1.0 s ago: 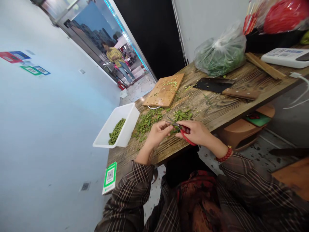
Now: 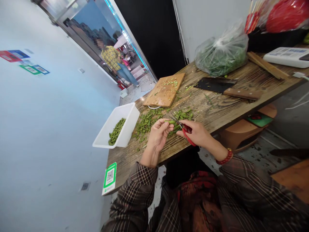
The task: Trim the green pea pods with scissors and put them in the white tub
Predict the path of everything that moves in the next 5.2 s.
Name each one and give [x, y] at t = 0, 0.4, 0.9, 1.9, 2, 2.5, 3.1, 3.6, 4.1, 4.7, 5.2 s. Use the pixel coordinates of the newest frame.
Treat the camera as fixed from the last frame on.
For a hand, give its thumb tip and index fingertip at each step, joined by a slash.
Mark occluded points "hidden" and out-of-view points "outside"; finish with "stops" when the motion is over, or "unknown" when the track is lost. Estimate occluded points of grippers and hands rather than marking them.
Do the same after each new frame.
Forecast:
red-handled scissors: [182, 128] [182, 127] [195, 120] [183, 128] [182, 130] [183, 131] [194, 121] [191, 125] [191, 126] [202, 116] [209, 108]
green pea pod: [171, 122] [172, 121] [152, 117] hidden hidden hidden hidden hidden hidden hidden hidden
green pea pod: hidden hidden hidden [166, 122] [169, 124] [173, 126] [171, 116] [175, 117] [183, 121] [173, 113] hidden
left hand: [170, 122]/[168, 121] [171, 122]/[169, 120] [153, 112]/[154, 112] [171, 125]/[168, 124] [172, 126]/[171, 124] [175, 127]/[174, 127] [177, 118]/[171, 116] [174, 113]/[170, 118] [186, 117]/[180, 117] [176, 110]/[176, 108] [177, 114]/[176, 116]
right hand: [177, 133]/[177, 125] [178, 133]/[178, 124] [188, 120]/[187, 117] [180, 133]/[180, 125] [178, 136]/[177, 127] [178, 137]/[176, 129] [188, 125]/[188, 119] [185, 131]/[186, 121] [186, 129]/[186, 121] [195, 118]/[195, 114] [201, 110]/[200, 108]

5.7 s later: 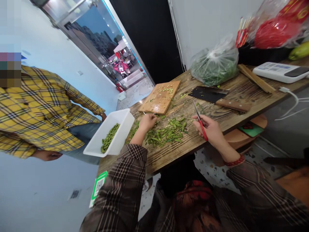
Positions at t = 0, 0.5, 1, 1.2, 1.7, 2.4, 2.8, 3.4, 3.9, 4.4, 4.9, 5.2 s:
red-handled scissors: [200, 122] [200, 121] [187, 131] [184, 134] [186, 136] [185, 135] [199, 124] [199, 124] [191, 131] [192, 129] [189, 131] [190, 130]
green pea pod: hidden [160, 116] [169, 122] [174, 127] [175, 128] [176, 130] [159, 122] hidden hidden hidden hidden hidden
left hand: [156, 119]/[157, 121] [163, 118]/[162, 119] [173, 124]/[169, 122] [178, 128]/[174, 127] [180, 131]/[175, 131] [178, 127]/[173, 127] [162, 115]/[161, 117] [178, 125]/[178, 126] [181, 124]/[178, 122] [183, 125]/[179, 124] [181, 122]/[176, 122] [181, 122]/[176, 122]
right hand: [192, 123]/[192, 120] [193, 123]/[192, 119] [180, 138]/[181, 128] [178, 140]/[178, 129] [180, 140]/[181, 131] [179, 139]/[180, 130] [191, 124]/[190, 121] [192, 125]/[191, 120] [183, 135]/[184, 126] [185, 133]/[185, 127] [182, 134]/[183, 126] [183, 134]/[184, 127]

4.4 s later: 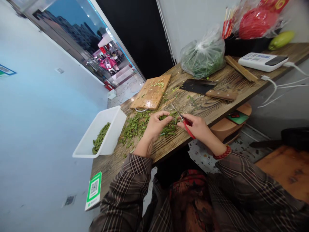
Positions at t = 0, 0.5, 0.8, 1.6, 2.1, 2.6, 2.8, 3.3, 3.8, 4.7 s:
red-handled scissors: [184, 121] [181, 123] [182, 123] [192, 116] [191, 116] [179, 129] [177, 129] [179, 128] [177, 129] [175, 132]
green pea pod: hidden hidden hidden hidden [154, 124] [166, 122] [167, 124] [166, 123] [163, 122] [166, 126]
left hand: [175, 118]/[171, 117] [172, 114]/[168, 115] [172, 114]/[168, 115] [124, 122]/[124, 120] [157, 125]/[155, 124] [169, 125]/[169, 126] [172, 127]/[172, 126] [169, 125]/[166, 124] [164, 119]/[160, 120] [167, 124]/[163, 125]
right hand: [177, 125]/[178, 120] [174, 127]/[175, 119] [175, 127]/[176, 119] [184, 118]/[184, 113] [184, 118]/[184, 112] [173, 135]/[172, 124] [172, 136]/[170, 125] [174, 132]/[175, 125] [171, 135]/[172, 125] [168, 136]/[170, 126]

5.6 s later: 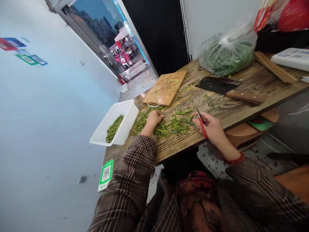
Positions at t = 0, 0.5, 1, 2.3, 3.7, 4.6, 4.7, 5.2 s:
red-handled scissors: [200, 119] [189, 126] [187, 127] [188, 128] [202, 118] [200, 120] [198, 123] [193, 126]
green pea pod: [162, 116] [172, 115] [176, 120] [180, 121] hidden hidden hidden hidden
green pea pod: hidden hidden hidden hidden [182, 111] [179, 113] [179, 113] [183, 121]
left hand: [163, 116]/[161, 116] [175, 118]/[172, 115] [183, 124]/[180, 123] [183, 119]/[179, 120] [184, 113]/[183, 113] [183, 115]/[179, 115] [180, 114]/[177, 112] [186, 116]/[182, 119]
right hand: [193, 121]/[192, 116] [184, 130]/[184, 121] [182, 134]/[183, 125] [182, 131]/[182, 124] [194, 121]/[193, 115] [193, 125]/[193, 119] [192, 126]/[192, 119] [188, 130]/[188, 120]

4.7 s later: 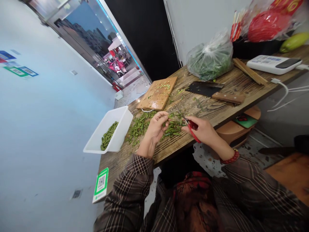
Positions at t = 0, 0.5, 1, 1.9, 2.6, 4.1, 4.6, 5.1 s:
red-handled scissors: [188, 124] [184, 127] [194, 118] [190, 123] [186, 127] [197, 113] [197, 113] [187, 122]
green pea pod: [169, 117] [174, 124] [167, 119] hidden hidden hidden hidden hidden
green pea pod: hidden hidden hidden [175, 116] [174, 121] [168, 114] hidden hidden
left hand: [171, 117]/[168, 116] [176, 119]/[173, 121] [169, 114]/[169, 116] [177, 120]/[174, 120] [180, 123]/[178, 123] [172, 108]/[170, 111] [180, 114]/[180, 113] [178, 116]/[177, 116]
right hand: [183, 128]/[183, 121] [179, 132]/[179, 122] [187, 120]/[187, 115] [185, 126]/[185, 118] [182, 133]/[183, 127] [189, 113]/[189, 113] [189, 114]/[189, 112] [182, 127]/[182, 119]

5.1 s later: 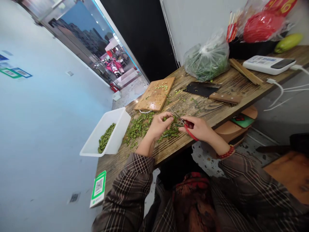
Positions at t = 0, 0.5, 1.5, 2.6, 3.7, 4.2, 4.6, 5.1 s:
red-handled scissors: [185, 124] [182, 128] [180, 129] [190, 118] [180, 129] [176, 134] [180, 130] [174, 134]
green pea pod: [171, 117] [171, 122] [170, 125] hidden hidden hidden hidden hidden
green pea pod: hidden hidden hidden hidden [165, 123] [165, 129] [160, 126] [163, 132]
left hand: [176, 118]/[174, 118] [177, 124]/[173, 125] [172, 123]/[169, 122] [112, 123]/[113, 120] [167, 126]/[167, 122] [170, 131]/[168, 131] [163, 129]/[161, 127] [163, 130]/[162, 130]
right hand: [179, 129]/[180, 120] [178, 132]/[178, 125] [175, 134]/[175, 125] [182, 120]/[183, 117] [176, 133]/[176, 125] [171, 139]/[171, 132] [174, 134]/[175, 127] [168, 140]/[168, 130]

